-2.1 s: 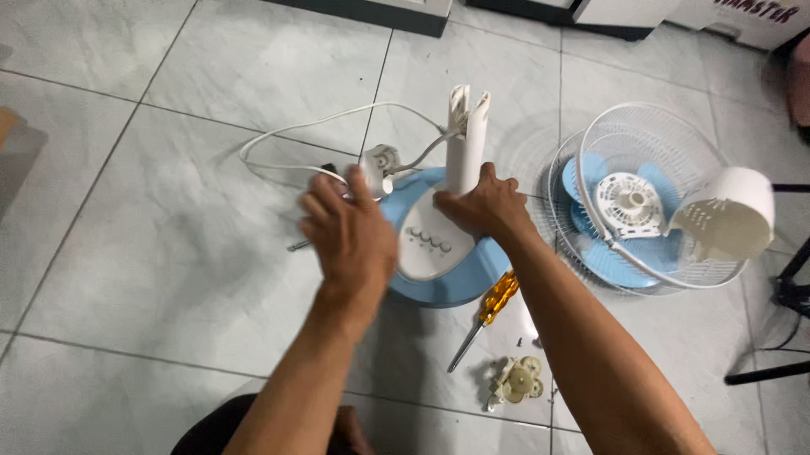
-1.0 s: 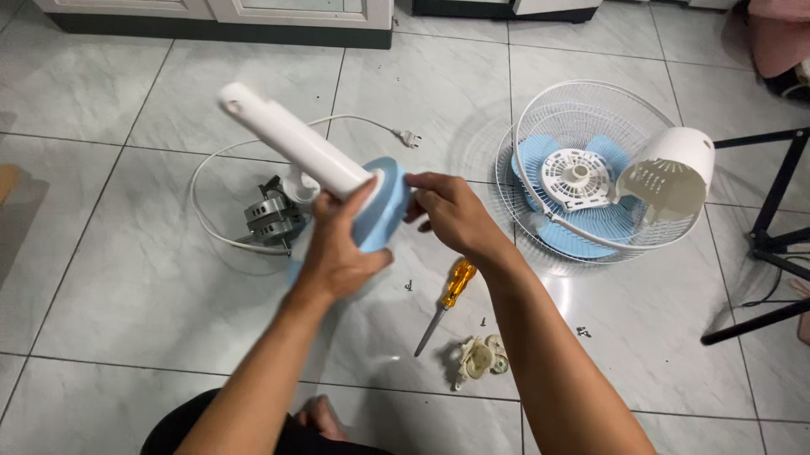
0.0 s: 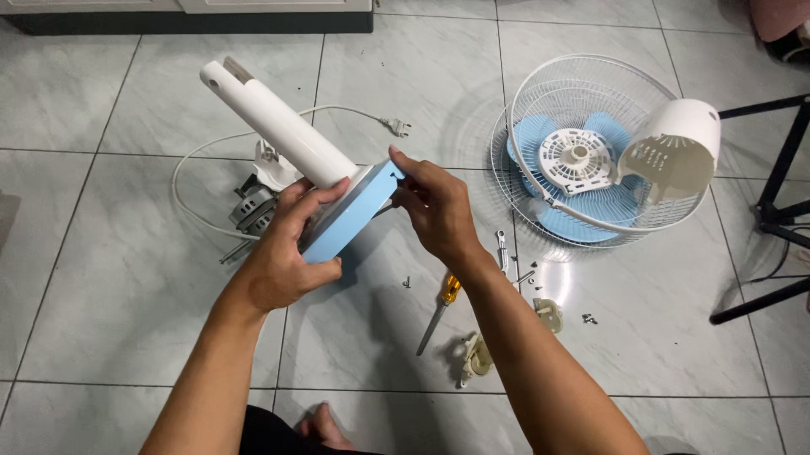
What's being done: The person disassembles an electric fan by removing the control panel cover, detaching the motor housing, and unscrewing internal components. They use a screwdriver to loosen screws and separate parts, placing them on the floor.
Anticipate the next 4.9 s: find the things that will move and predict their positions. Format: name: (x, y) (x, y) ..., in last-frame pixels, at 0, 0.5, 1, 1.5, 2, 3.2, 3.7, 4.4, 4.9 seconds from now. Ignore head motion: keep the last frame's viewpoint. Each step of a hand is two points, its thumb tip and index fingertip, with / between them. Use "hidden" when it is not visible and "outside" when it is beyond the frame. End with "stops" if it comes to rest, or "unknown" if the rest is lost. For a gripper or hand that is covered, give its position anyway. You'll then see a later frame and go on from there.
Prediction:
blue and white fan base with column: (332, 190) (360, 197) (376, 193) (369, 199) (365, 200) (327, 208) (327, 212) (313, 207) (325, 212)
left hand: (335, 264)/(349, 182) (364, 240)/(358, 171) (378, 254)/(376, 181) (392, 254)/(389, 188) (412, 253)/(405, 193) (418, 255)/(403, 194) (419, 260)/(406, 198) (421, 256)/(406, 198) (425, 259)/(412, 203)
right hand: (393, 193)/(389, 147) (393, 202)/(387, 160) (404, 215)/(410, 172) (423, 220)/(433, 202) (440, 217)/(446, 208) (442, 218)/(435, 217) (443, 216)/(444, 213) (444, 218)/(452, 212) (439, 210)/(455, 196)

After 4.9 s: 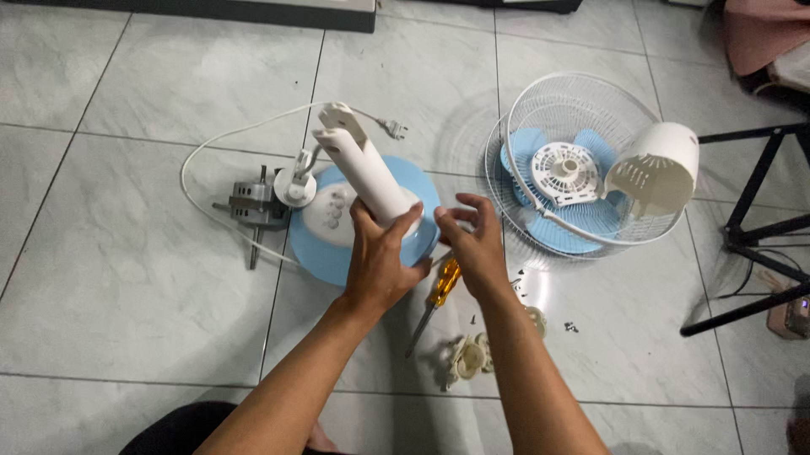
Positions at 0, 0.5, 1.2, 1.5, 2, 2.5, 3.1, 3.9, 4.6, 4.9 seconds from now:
blue and white fan base with column: (370, 206) (382, 193) (331, 164) stops
metal fan motor: (257, 205) (257, 205) (257, 199) (243, 194) (230, 148) (229, 189) (282, 231) (307, 239) (312, 246) (317, 241)
white plastic neck bracket: (296, 182) (296, 182) (296, 182) (270, 162) (285, 159) (274, 150) (322, 179) (336, 178) (347, 192) (360, 187)
left hand: (425, 262)/(416, 205) (360, 242)/(357, 231) (297, 220)/(251, 188) (290, 205)/(236, 187) (273, 171)/(224, 136) (290, 212)/(220, 173) (353, 257)/(269, 219) (266, 250)/(337, 228) (314, 243)/(325, 223) (361, 272)/(316, 209)
right hand: (441, 214)/(457, 201) (428, 217)/(430, 177) (359, 247)/(385, 195) (375, 240)/(393, 187) (379, 241)/(388, 185) (358, 234)/(364, 217) (318, 274)/(319, 225) (357, 269)/(345, 225) (354, 276)/(346, 241) (368, 268)/(359, 225)

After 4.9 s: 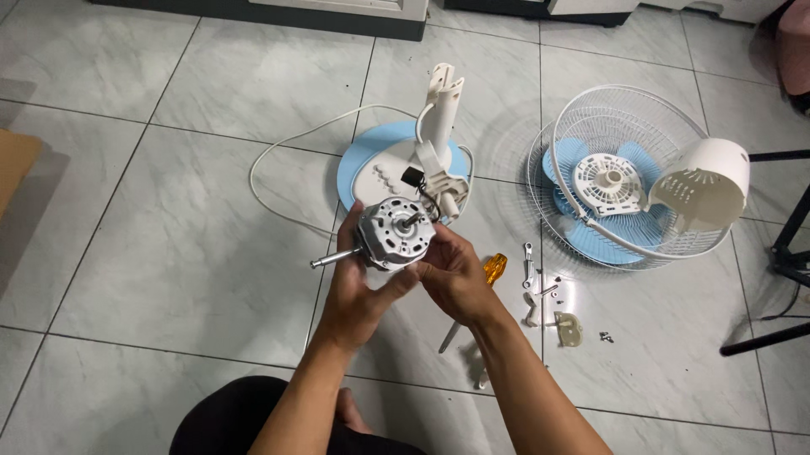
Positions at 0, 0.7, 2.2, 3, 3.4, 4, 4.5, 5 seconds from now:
metal fan motor: (395, 231) (406, 240) (408, 224) (382, 220) (378, 222) (393, 233) (393, 217) (404, 212)
white plastic neck bracket: (442, 185) (444, 184) (449, 175) (439, 191) (418, 172) (428, 164) (433, 162) (441, 162)
left hand: (408, 267)/(364, 206) (427, 277)/(374, 203) (357, 232)/(355, 202) (349, 209)/(384, 202) (337, 207)/(403, 225) (360, 211)/(414, 238) (332, 202)/(415, 237) (351, 228)/(385, 246)
right hand: (409, 266)/(403, 224) (427, 280)/(407, 243) (422, 243)/(411, 214) (414, 257)/(409, 228) (426, 231)/(449, 186) (419, 246)/(438, 196) (427, 228)/(427, 187) (437, 224)/(440, 189)

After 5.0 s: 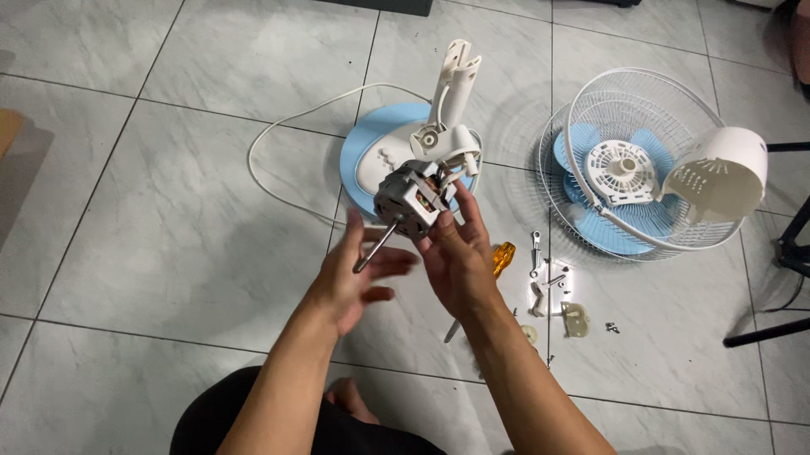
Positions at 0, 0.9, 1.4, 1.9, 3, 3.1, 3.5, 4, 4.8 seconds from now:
metal fan motor: (410, 198) (397, 198) (374, 190) (381, 192) (392, 192) (394, 193) stops
white plastic neck bracket: (449, 147) (446, 154) (430, 148) stops
small metal screw: hidden hidden (439, 268) hidden (448, 218) (433, 222) (421, 217) (417, 214) (425, 214)
left hand: (355, 215)/(389, 234) (351, 190)/(400, 178) (327, 185)/(374, 175) (331, 183)/(382, 171) (353, 184)/(400, 174) (354, 184)/(402, 174) (365, 186)/(413, 177) (367, 187)/(413, 177) (379, 189)/(406, 180)
right hand: (445, 213)/(447, 175) (397, 234)/(445, 188) (472, 238)/(488, 209) (442, 274)/(440, 261) (460, 233)/(451, 222) (444, 229)/(443, 220) (431, 221)/(427, 215) (427, 216)/(426, 213) (429, 217)/(443, 207)

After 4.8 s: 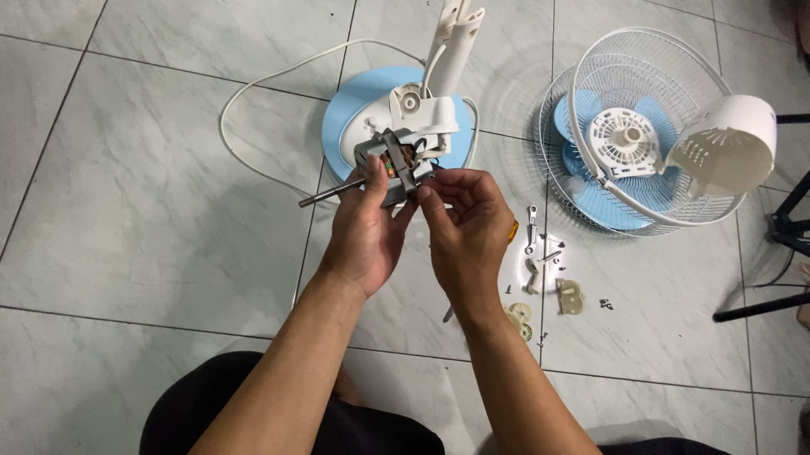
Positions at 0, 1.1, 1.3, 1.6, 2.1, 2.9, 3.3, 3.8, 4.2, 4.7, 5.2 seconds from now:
metal fan motor: (390, 168) (395, 166) (397, 164) (398, 167) (399, 167) (405, 165) (411, 163) (417, 159) (398, 154) stops
small metal screw: (419, 186) (422, 188) (424, 187) (424, 187) (423, 191) (426, 194) (436, 189) (448, 186) hidden hidden hidden
small metal nut: (432, 244) (432, 244) (432, 244) (432, 244) (432, 244) (432, 244) (432, 244) (432, 244) (432, 244) (444, 225) (457, 206)
left hand: (371, 157)/(399, 148) (372, 156)/(409, 143) (373, 156)/(412, 143) (374, 159)/(409, 147) (385, 162)/(406, 147) (384, 162)/(400, 143) (403, 173)/(387, 140) (414, 181)/(385, 144) (394, 168)/(363, 139) (400, 173)/(370, 141) (407, 179)/(371, 149)
right hand: (424, 190)/(439, 178) (427, 196)/(440, 189) (429, 195)/(440, 185) (429, 192)/(434, 183) (429, 195)/(427, 191) (430, 204)/(427, 190) (437, 195)/(440, 191) (447, 190)/(451, 190) (449, 225)/(453, 216) (435, 243)/(439, 238) (459, 213)/(460, 204)

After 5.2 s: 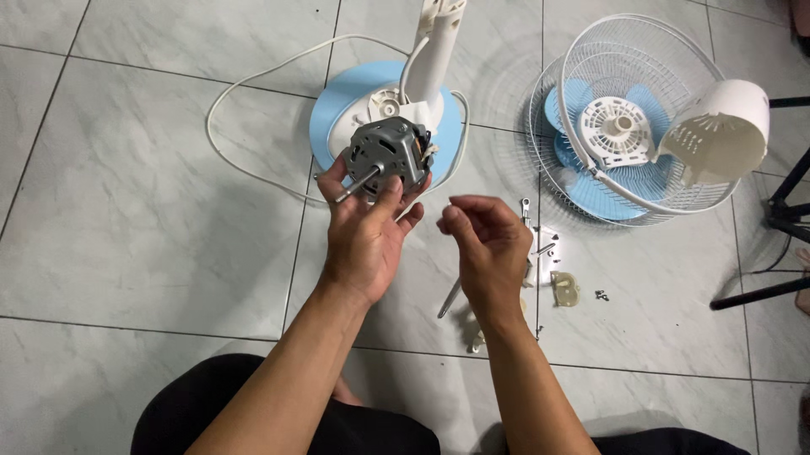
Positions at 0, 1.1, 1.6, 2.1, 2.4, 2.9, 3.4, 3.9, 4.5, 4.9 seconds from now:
small metal nut: (447, 206) (399, 212) (419, 202) (419, 184) stops
right hand: (450, 212)/(451, 204) (408, 227)/(401, 211) (423, 208)/(424, 199) (424, 187)/(430, 184) stops

